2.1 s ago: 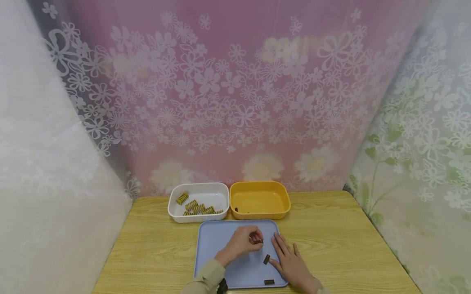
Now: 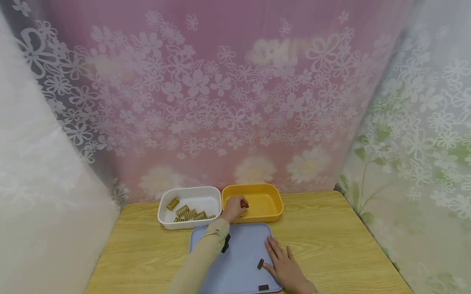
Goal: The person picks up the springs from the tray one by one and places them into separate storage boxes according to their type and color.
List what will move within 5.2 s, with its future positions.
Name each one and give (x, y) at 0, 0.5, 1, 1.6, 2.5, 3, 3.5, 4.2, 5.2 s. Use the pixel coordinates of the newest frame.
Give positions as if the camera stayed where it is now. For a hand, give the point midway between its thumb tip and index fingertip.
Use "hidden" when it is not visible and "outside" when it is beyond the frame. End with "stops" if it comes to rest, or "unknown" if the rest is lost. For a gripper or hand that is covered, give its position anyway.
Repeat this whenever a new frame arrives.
dark brown spring: (245, 206) (246, 212) (245, 214) stops
dark brown spring: (261, 264) (261, 264) (261, 264) (261, 264) (261, 264) (261, 264) (261, 262) (257, 260) (255, 230)
left hand: (252, 207) (251, 211) (250, 213) (249, 210) (268, 224) (272, 253) (273, 262) (263, 260) (263, 229)

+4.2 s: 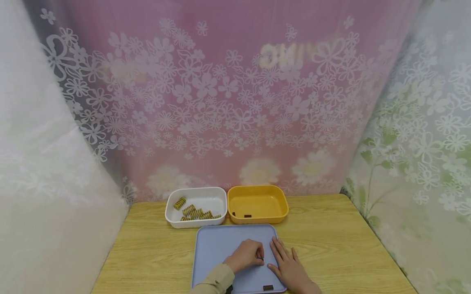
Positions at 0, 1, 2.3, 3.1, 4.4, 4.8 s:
dark brown spring: (262, 261) (260, 230) (254, 211) (249, 216) stops
left hand: (268, 260) (268, 230) (261, 211) (256, 215) (270, 232) (273, 255)

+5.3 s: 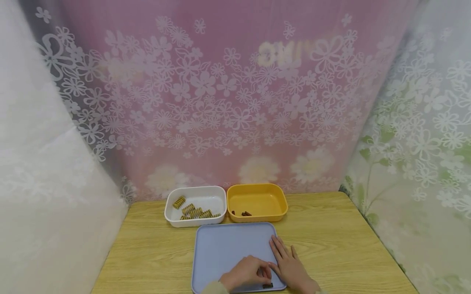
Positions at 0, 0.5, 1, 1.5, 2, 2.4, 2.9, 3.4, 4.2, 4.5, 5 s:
dark brown spring: (268, 285) (268, 285) (266, 283) (266, 280) (264, 263) (263, 253) (260, 238) (256, 218) (255, 204) (255, 205) (254, 209)
left hand: (275, 279) (277, 285) (272, 283) (275, 280) (274, 265) (273, 254) (269, 239) (267, 219) (264, 205) (264, 206) (262, 210)

